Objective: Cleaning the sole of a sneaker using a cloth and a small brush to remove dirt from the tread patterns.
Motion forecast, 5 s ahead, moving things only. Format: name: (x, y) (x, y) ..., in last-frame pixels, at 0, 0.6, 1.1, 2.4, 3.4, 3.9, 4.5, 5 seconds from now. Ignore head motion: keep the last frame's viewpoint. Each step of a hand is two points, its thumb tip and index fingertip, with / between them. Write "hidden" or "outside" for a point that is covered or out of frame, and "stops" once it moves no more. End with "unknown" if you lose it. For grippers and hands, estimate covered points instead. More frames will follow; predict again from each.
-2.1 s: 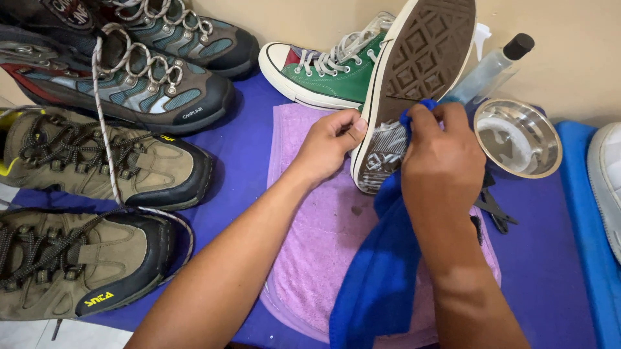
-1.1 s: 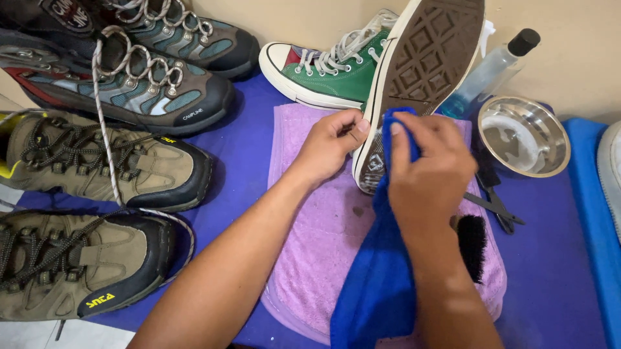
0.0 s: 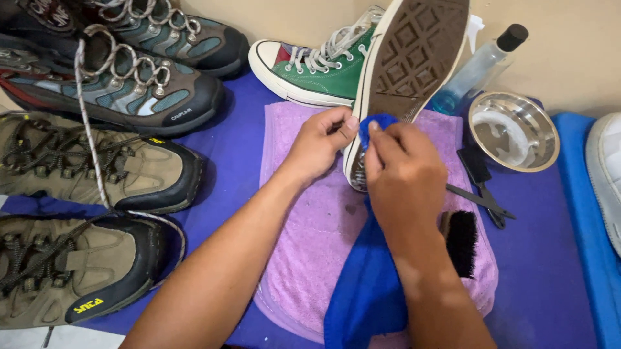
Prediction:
right hand: (376, 131)/(370, 129) (374, 137)/(366, 127) (411, 145)/(407, 128) (375, 157)/(368, 148) (373, 149)/(369, 144) (382, 151)/(373, 146) (393, 149)/(388, 142) (405, 155)/(403, 152)

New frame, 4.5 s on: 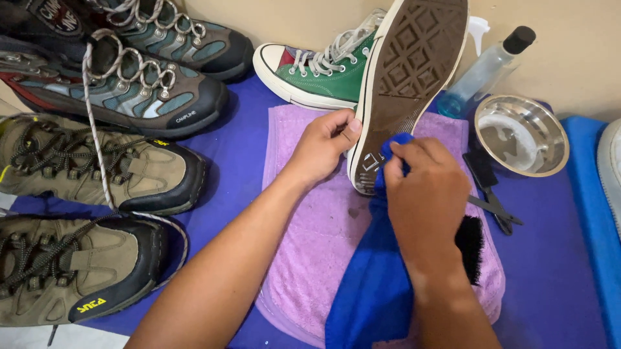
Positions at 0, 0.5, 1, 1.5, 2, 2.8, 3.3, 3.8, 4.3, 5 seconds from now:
right hand: (396, 152)/(392, 145) (409, 158)/(407, 155) (411, 150)/(409, 146) (408, 131)/(403, 128) (420, 118)/(413, 110) (411, 119)/(400, 99) (406, 130)/(397, 133) (423, 133)/(403, 116) (383, 157)/(377, 141) (372, 167)/(363, 158)

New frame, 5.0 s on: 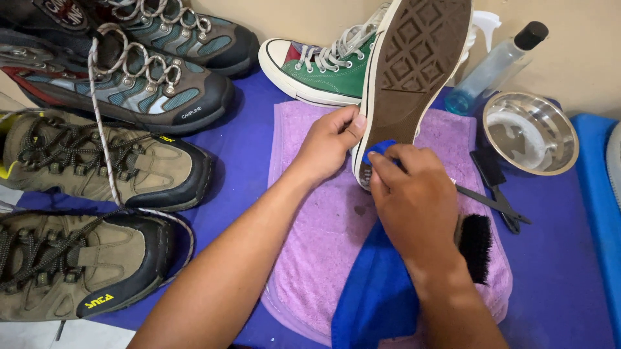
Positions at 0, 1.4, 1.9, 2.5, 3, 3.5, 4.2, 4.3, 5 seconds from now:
right hand: (378, 165)/(369, 155) (381, 178)/(373, 168) (381, 175)/(375, 167) (390, 166)/(385, 156) (392, 163)/(393, 162) (363, 187)/(353, 179) (389, 183)/(386, 177) (400, 183)/(398, 178) (403, 160)/(404, 155)

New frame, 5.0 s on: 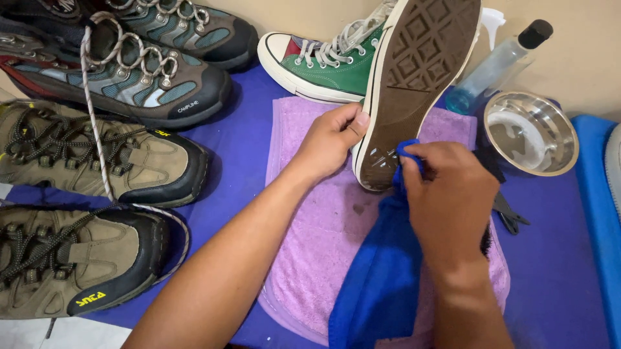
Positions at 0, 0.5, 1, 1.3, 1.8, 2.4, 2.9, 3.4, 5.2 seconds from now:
blue cloth: (381, 261) (384, 259) (383, 258) (384, 258) (382, 258) (382, 259) (377, 270) (373, 276) (565, 342)
right hand: (404, 158)/(405, 153) (404, 174)/(393, 170) (401, 167)/(392, 162) (407, 164)/(398, 154) (401, 163)/(392, 151) (399, 170)/(393, 158) (373, 198)/(369, 202) (386, 189)/(382, 188) (559, 308)/(553, 298)

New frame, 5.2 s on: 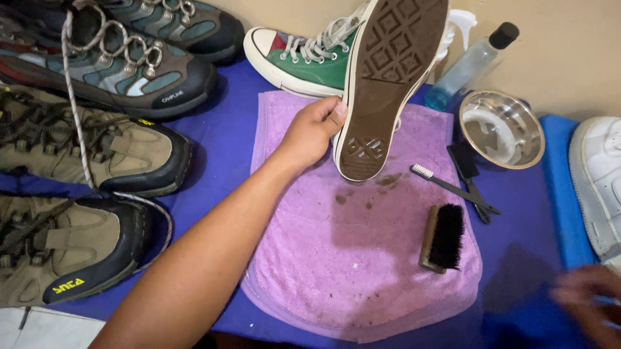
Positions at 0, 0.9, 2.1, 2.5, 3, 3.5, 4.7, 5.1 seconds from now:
blue cloth: (532, 325) (478, 301) hidden hidden hidden hidden hidden hidden
small black brush with white bristles: (454, 189) (443, 187) (396, 171) (398, 166) (385, 171) (396, 168) (383, 169) (386, 168)
right hand: (527, 295)/(522, 285) (452, 204)/(455, 202) (412, 188)/(407, 183) (415, 185)/(412, 176) (399, 187)/(392, 181) (411, 185)/(406, 178) (397, 183)/(394, 180) (396, 184)/(396, 179)

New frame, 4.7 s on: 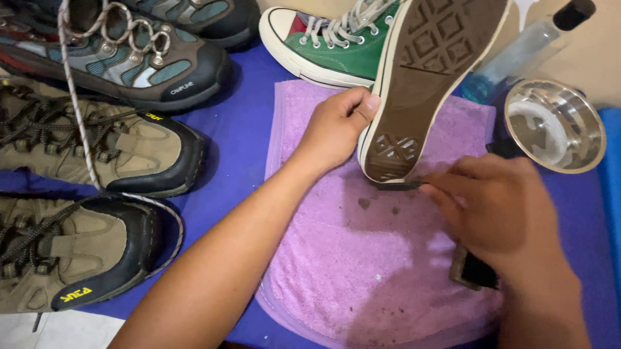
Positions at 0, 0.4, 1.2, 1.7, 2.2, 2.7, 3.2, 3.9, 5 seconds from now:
small black brush with white bristles: (427, 184) (428, 184) (452, 181) (428, 184) (451, 181) (436, 183) (428, 184) (431, 183) (460, 180)
right hand: (429, 187)/(426, 182) (428, 188)/(429, 183) (450, 185)/(448, 176) (425, 187)/(426, 183) (448, 186)/(450, 179) (431, 185)/(435, 184) (426, 184)/(427, 181) (426, 184)/(431, 182) (450, 183)/(451, 176)

